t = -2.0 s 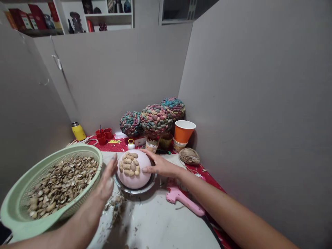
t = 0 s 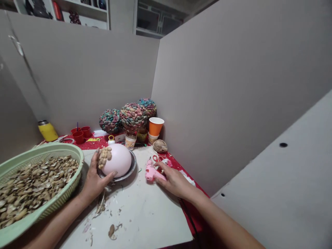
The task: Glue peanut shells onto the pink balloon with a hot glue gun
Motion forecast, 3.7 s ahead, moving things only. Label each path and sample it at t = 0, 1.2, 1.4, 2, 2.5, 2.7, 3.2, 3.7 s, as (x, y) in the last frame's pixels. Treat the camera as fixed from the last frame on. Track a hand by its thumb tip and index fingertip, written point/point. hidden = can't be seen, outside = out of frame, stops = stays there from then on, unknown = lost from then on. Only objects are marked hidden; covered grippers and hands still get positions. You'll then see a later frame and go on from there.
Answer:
pink hot glue gun: (153, 173) (146, 150) (149, 147) (145, 153) (146, 153) (146, 153) (152, 156) (152, 159)
left hand: (113, 169)/(97, 150) (108, 166)/(105, 153) (110, 166)/(106, 154) (114, 170)/(103, 151) (118, 174)/(107, 153) (117, 170)/(106, 152) (110, 167)/(101, 149) unknown
right hand: (156, 176)/(153, 167) (138, 154)/(139, 157) (140, 151)/(140, 152) (137, 159)/(135, 161) unknown

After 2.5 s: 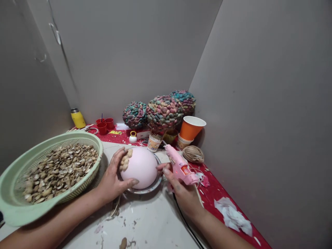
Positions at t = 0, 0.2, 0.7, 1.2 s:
pink hot glue gun: (179, 167) (180, 168) (191, 176) (190, 181)
left hand: (136, 179)/(126, 151) (135, 174)/(125, 149) (127, 169)/(120, 146) unknown

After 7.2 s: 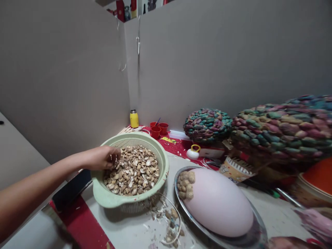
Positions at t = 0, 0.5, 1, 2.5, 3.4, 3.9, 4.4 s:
peanut shell piece: hidden (125, 157) (143, 155) outside outside (261, 242) (239, 220)
left hand: (111, 167)/(116, 166) (126, 159)/(130, 156) (145, 155)/(148, 147) outside outside (268, 248)/(251, 230) (240, 225)/(226, 207)

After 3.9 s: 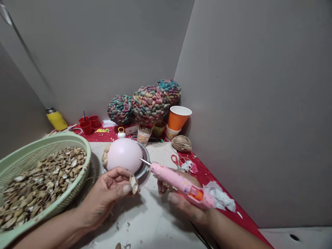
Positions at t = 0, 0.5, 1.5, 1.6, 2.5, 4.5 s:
pink hot glue gun: (181, 185) (168, 203) (169, 206) (169, 205) (167, 202) hidden
peanut shell piece: (134, 184) (128, 177) (129, 179) (128, 179) (128, 180) (125, 183)
left hand: (133, 186)/(133, 179) (127, 181)/(124, 172) (127, 182)/(122, 175) (126, 182)/(122, 174) (127, 183)/(124, 174) (126, 187)/(122, 178)
right hand: (170, 196)/(167, 196) (159, 215)/(162, 209) stops

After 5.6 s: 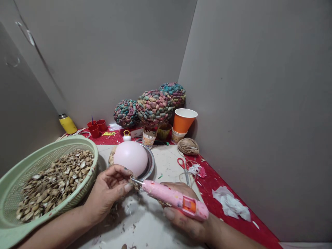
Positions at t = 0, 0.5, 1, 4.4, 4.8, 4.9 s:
peanut shell piece: (132, 181) (132, 181) (130, 180) (127, 172) stops
left hand: (132, 185)/(128, 176) (132, 184)/(128, 178) (132, 184)/(126, 176) (122, 175)/(113, 166) stops
right hand: (166, 212)/(176, 213) (164, 211)/(171, 214) (161, 211)/(169, 214) unknown

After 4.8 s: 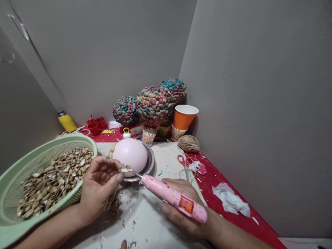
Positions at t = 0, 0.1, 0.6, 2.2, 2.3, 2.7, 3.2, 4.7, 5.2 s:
pink hot glue gun: (173, 197) (173, 198) (172, 200) hidden (177, 174) (168, 173) (166, 188) stops
peanut shell piece: (126, 169) (126, 169) (128, 171) (117, 168) (110, 168) (98, 165) (91, 165) (116, 157) hidden
left hand: (121, 173)/(111, 164) (121, 173)/(112, 164) (125, 174)/(115, 166) (113, 172)/(102, 162) (105, 173)/(92, 163) (93, 170)/(79, 163) (87, 171)/(72, 163) (119, 161)/(122, 159) (120, 158)/(125, 155)
right hand: (161, 206)/(165, 211) (162, 205)/(171, 211) (159, 208)/(176, 213) unknown

